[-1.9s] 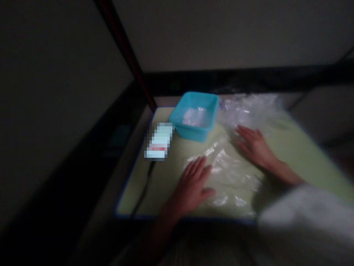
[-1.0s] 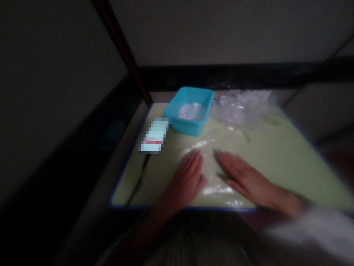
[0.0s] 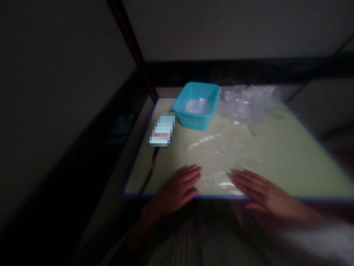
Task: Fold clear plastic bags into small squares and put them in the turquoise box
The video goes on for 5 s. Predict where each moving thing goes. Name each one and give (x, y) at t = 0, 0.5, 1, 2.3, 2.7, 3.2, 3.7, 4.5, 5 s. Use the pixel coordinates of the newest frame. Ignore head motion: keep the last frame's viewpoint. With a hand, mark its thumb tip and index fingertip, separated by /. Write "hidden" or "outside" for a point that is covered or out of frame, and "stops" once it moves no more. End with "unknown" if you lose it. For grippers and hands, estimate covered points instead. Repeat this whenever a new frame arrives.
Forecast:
clear plastic bag: (220, 164) (220, 163) (215, 160) (218, 159) (216, 158) (213, 159) (215, 157) (216, 160) (217, 162)
left hand: (197, 192)/(204, 177) (199, 197)/(202, 180) (192, 180)/(192, 159) (215, 208)/(210, 175) (203, 188)/(203, 162) (185, 150)/(187, 147) (199, 154)/(203, 150) (210, 150)/(212, 143) (216, 160)/(219, 144)
right hand: (245, 205)/(233, 183) (247, 193)/(236, 189) (236, 161)/(232, 161) (227, 197)/(226, 160) (236, 163)/(231, 141) (226, 130)/(226, 132) (229, 126)/(234, 125) (237, 149)/(232, 148) (221, 170)/(217, 143)

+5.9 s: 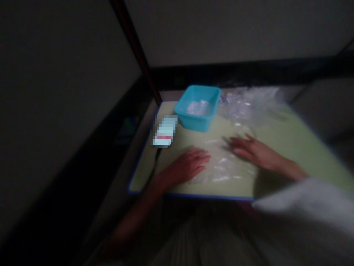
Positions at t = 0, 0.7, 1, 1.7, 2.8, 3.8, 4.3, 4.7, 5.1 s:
clear plastic bag: (220, 164) (210, 165) (210, 164) (213, 162) (214, 162) (213, 163) (213, 153) (216, 162) (215, 166)
left hand: (204, 167)/(210, 161) (211, 152)/(216, 146) (210, 136)/(216, 127) (204, 182)/(210, 174) (208, 174)/(210, 153) (194, 161)/(200, 158) (192, 171)/(201, 158) (197, 165)/(203, 161) (197, 166)/(202, 163)
right hand: (234, 152)/(226, 143) (216, 152)/(210, 143) (217, 152)/(209, 142) (241, 153)/(231, 147) (222, 177)/(214, 147) unknown

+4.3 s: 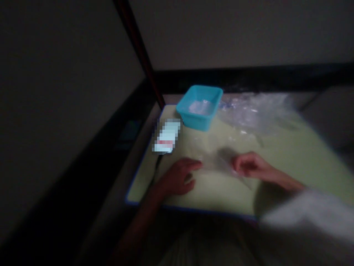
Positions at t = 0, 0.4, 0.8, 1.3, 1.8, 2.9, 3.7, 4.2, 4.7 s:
clear plastic bag: (217, 163) (219, 171) (218, 176) (218, 176) (216, 157) (215, 153) (213, 156) (214, 159) (216, 159)
left hand: (193, 180)/(204, 167) (200, 174)/(205, 170) (199, 175)/(205, 172) (200, 177)/(208, 174) (200, 156)/(200, 162) (201, 155)/(199, 151) (196, 166)/(190, 149) (195, 173)/(189, 152) (223, 176)/(217, 156)
right hand: (238, 176)/(240, 177) (247, 188)/(237, 171) (237, 182)/(226, 179) (237, 183)/(224, 178) (233, 153)/(227, 160) (234, 159)/(235, 141) (236, 168)/(235, 147) (236, 174)/(231, 152) (221, 175)/(218, 151)

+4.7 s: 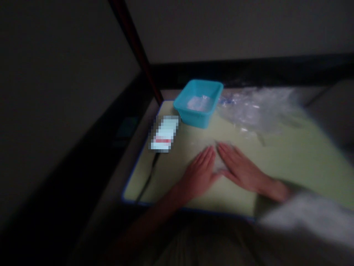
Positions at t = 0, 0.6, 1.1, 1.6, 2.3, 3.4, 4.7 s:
clear plastic bag: (215, 157) (214, 158) (215, 158) (220, 166) (220, 168) (219, 169) (217, 165)
left hand: (222, 175)/(217, 154) (205, 187)/(208, 157) (200, 177)/(204, 163) (197, 166)/(198, 170) (206, 167)/(200, 139) (198, 155)/(204, 151) (200, 153)/(201, 141)
right hand: (220, 174)/(218, 149) (230, 183)/(223, 169) (235, 171)/(235, 172) (251, 162)/(244, 162) (241, 155)/(243, 150) (234, 158)/(227, 149) (226, 181)/(224, 149)

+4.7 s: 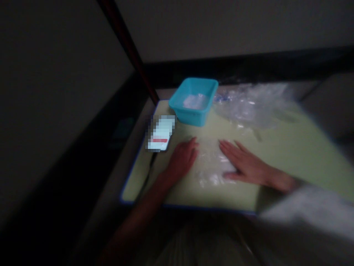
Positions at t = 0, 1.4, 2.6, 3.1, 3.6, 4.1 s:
clear plastic bag: (215, 163) (218, 162) (213, 161) (213, 153) (213, 148) (214, 151)
left hand: (197, 151)/(199, 139) (213, 178)/(208, 146) (195, 164)/(201, 160) (192, 155)/(195, 147) (197, 158)/(193, 141) (197, 158)/(194, 139)
right hand: (224, 178)/(221, 146) (239, 186)/(225, 152) (238, 169)/(230, 169) (232, 154)/(235, 158) (229, 149)/(232, 137) (231, 151)/(227, 141)

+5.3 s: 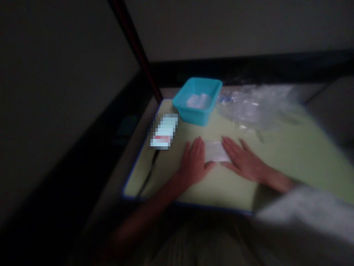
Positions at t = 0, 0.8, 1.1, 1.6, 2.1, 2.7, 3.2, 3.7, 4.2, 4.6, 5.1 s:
clear plastic bag: (215, 151) (212, 158) (213, 158) (213, 158) (215, 156) (211, 153) (210, 153) (211, 155) (210, 157) (209, 155) (211, 154)
left hand: (216, 164)/(205, 143) (192, 154)/(192, 141) (211, 185)/(217, 166) (212, 189)/(215, 166) (208, 173)/(213, 171) (202, 159)/(203, 150) (203, 158)/(198, 143) (213, 167)/(212, 148) (214, 172)/(208, 151) (215, 173)/(208, 152) (205, 163)/(209, 158)
right hand: (223, 165)/(222, 142) (230, 166)/(225, 164) (231, 173)/(230, 174) (231, 172)/(227, 172) (230, 166)/(227, 168) (223, 150)/(222, 145) (214, 166)/(206, 149) (214, 171)/(207, 147) (214, 176)/(207, 149) (216, 170)/(209, 152) (219, 158)/(214, 156)

